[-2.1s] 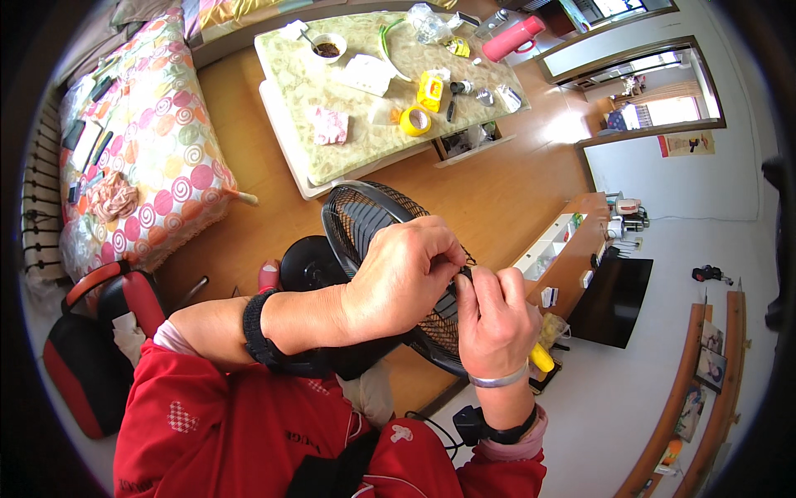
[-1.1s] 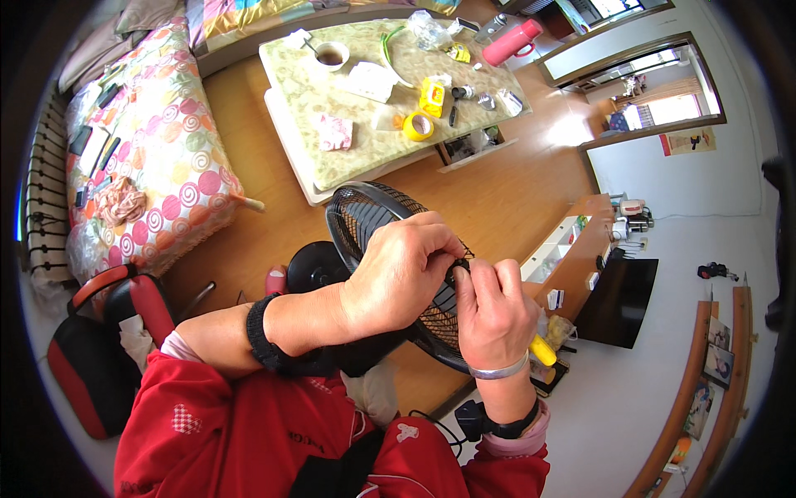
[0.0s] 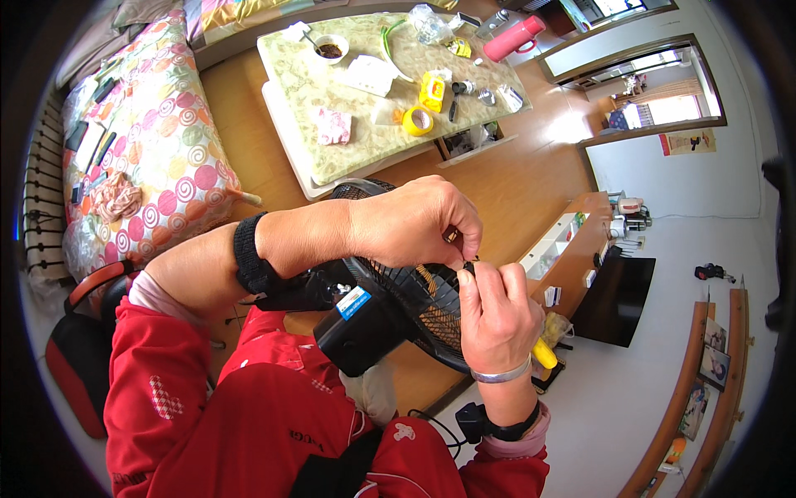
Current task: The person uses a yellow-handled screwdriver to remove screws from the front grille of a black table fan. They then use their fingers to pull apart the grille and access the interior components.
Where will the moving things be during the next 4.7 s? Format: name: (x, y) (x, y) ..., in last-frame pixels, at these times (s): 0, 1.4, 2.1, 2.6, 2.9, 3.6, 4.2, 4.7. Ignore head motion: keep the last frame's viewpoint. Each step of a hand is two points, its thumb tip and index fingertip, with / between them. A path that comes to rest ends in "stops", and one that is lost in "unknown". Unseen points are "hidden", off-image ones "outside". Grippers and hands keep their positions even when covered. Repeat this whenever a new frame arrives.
left hand: (455, 266)/(462, 255) (456, 266)/(456, 256) (452, 264)/(451, 257) (451, 264)/(446, 256) (448, 264)/(450, 256) (453, 263)/(448, 255) (449, 262)/(451, 255) (455, 272)/(461, 260)

